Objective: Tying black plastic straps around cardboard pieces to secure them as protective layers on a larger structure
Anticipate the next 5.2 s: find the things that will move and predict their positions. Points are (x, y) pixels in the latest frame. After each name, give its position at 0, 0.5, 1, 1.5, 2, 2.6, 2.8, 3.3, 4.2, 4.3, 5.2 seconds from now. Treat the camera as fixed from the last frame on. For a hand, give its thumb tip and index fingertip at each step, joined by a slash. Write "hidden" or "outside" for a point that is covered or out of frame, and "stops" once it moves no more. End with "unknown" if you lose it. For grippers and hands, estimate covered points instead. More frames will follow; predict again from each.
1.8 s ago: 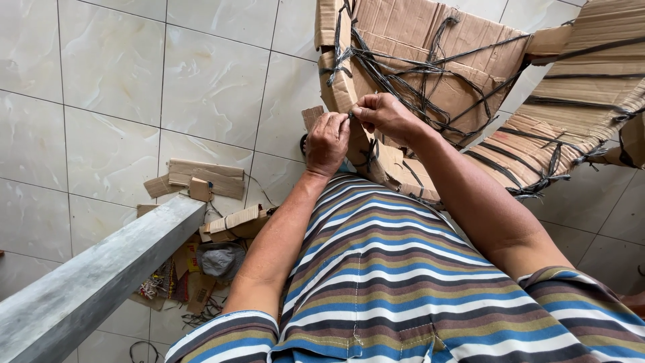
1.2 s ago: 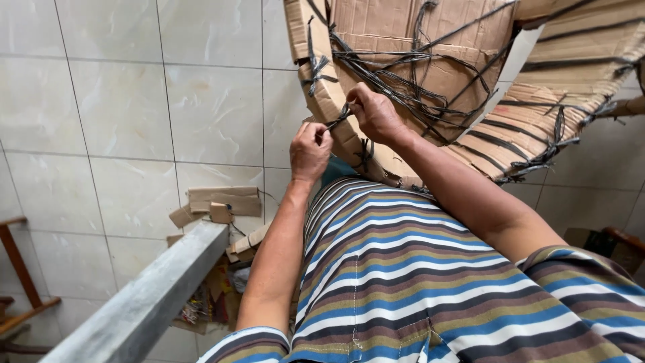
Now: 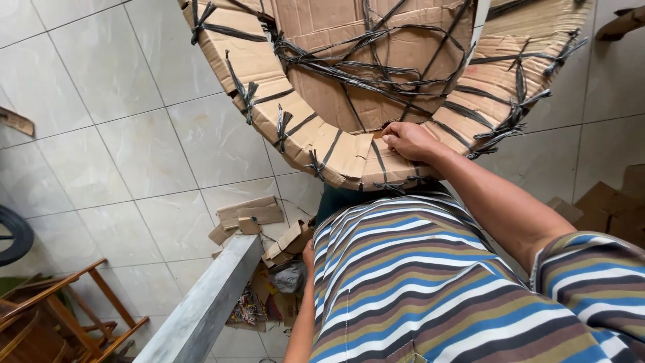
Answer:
cardboard-wrapped chair: (388, 71) (350, 94) (339, 108) (343, 93) (342, 43) outside outside outside (235, 7) stops
black plastic strap: hidden hidden hidden hidden hidden (355, 39) (360, 39) (336, 15) (400, 10) (380, 14) (322, 41)
left hand: (316, 237)/(320, 238) (286, 229)/(288, 229) (249, 245)/(253, 243) (209, 139)/(214, 135) (226, 47)/(214, 56) (223, 42)/(209, 55) (219, 37)/(204, 42) (217, 41)/(204, 46) (270, 61)/(281, 65) (294, 57)/(326, 90) (285, 96)/(292, 83)
right hand: (385, 140)/(383, 138) (392, 139)/(397, 135) (396, 134)/(401, 138) (397, 133)/(401, 135) (397, 133)/(397, 133) (340, 60)/(340, 53) (335, 49)/(332, 42) (338, 19)/(338, 25) (403, 13)/(392, 18) (381, 31)/(366, 37) (315, 30)/(305, 29)

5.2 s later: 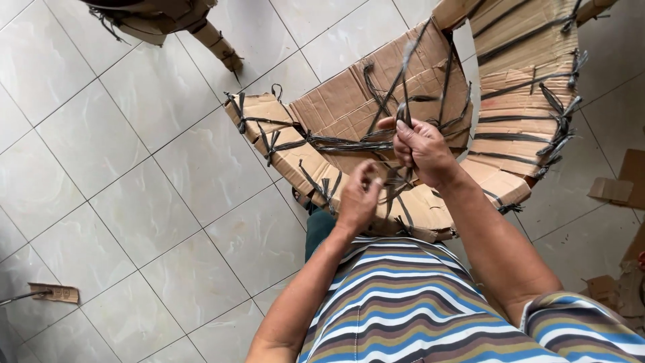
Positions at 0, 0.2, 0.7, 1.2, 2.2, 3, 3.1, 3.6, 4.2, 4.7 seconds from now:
black plastic strap: (405, 126) (393, 152) (378, 157) (376, 168) (383, 159) (349, 172) (352, 170) (294, 178) (271, 180) (271, 179)
left hand: (378, 179)/(378, 167) (346, 139)/(346, 135) (349, 125)/(349, 113) (328, 128)/(349, 128) (257, 188)/(274, 187) (310, 170)/(319, 174) (311, 163)/(320, 171) (267, 193)/(278, 190) (231, 187)/(249, 187) (260, 176)/(273, 176)
right hand: (399, 121)/(384, 123) (384, 138)/(370, 143) (373, 155)/(369, 170) (401, 137)/(425, 107) (392, 135)/(388, 136) (324, 160)/(328, 164) (320, 162)/(323, 166) (327, 149)/(330, 157) (325, 151)/(332, 154) (289, 157)/(294, 165)

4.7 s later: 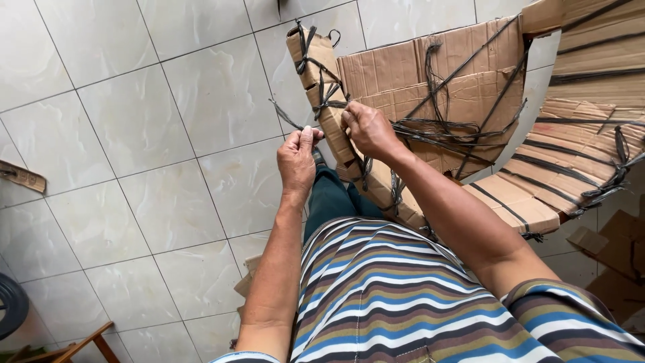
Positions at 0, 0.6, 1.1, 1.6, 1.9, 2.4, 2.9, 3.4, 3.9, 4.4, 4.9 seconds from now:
black plastic strap: (317, 133) (319, 122) (326, 127) (332, 128) (334, 129) (333, 136) (327, 134) (329, 142) (329, 145) (335, 141) (333, 139)
left hand: (309, 126)/(320, 131) (321, 125)/(327, 129) (329, 127)/(335, 127) (336, 128)/(341, 126) (334, 131)/(339, 131) (337, 139)/(341, 138) (330, 137)/(335, 137) (335, 141)/(340, 138) (332, 146)/(335, 145) (332, 148)/(335, 134) (330, 143)/(330, 142)
right hand: (343, 116)/(344, 126) (349, 117)/(347, 127) (341, 131)/(341, 138) (334, 149)/(335, 133) (369, 153)/(367, 137) (344, 148)/(338, 136) (342, 140)/(346, 138) (336, 141)/(337, 143) (337, 143)/(342, 146) (338, 147)/(337, 147) (337, 139)/(338, 139)

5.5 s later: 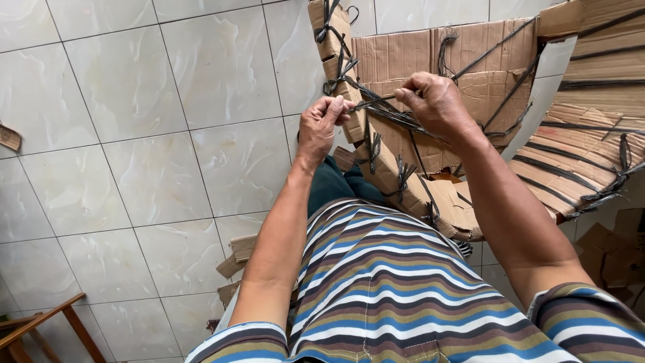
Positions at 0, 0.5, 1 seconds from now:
black plastic strap: (365, 103) (351, 99) (342, 97)
left hand: (343, 97)/(349, 109) (357, 104)/(354, 104) (346, 96)/(345, 96)
right hand: (401, 96)/(402, 101) (356, 78)/(346, 82) (351, 103)/(347, 101)

